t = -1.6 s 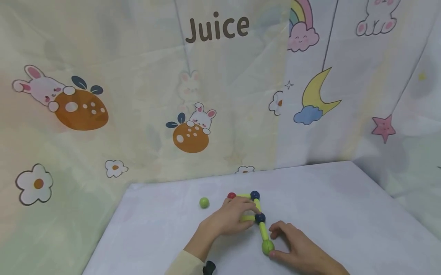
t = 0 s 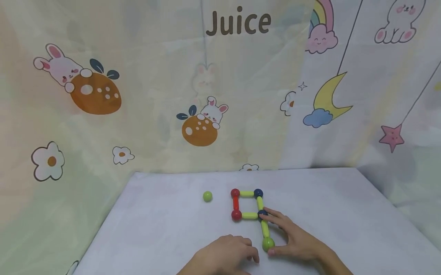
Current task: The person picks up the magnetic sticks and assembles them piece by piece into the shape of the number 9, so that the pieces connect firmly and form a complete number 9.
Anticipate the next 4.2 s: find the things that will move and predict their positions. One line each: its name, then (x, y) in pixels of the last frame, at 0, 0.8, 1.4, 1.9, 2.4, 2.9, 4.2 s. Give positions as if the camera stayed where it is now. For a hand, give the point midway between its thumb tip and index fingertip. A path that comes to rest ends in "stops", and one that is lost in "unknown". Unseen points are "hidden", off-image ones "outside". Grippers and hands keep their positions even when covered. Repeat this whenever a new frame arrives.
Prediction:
red magnetic stick: hidden (253, 271) (247, 251) (252, 245) stops
left hand: outside outside (251, 256) (256, 251) (258, 249) (253, 243) (213, 195)

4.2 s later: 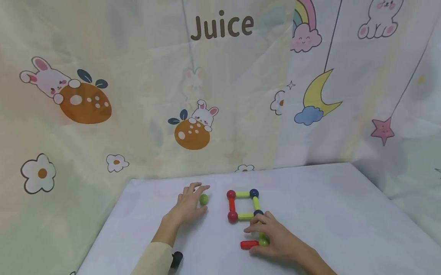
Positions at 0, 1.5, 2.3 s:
green magnetic ball: (204, 199) (221, 231) (232, 243)
left hand: (208, 198) (224, 235) (235, 247)

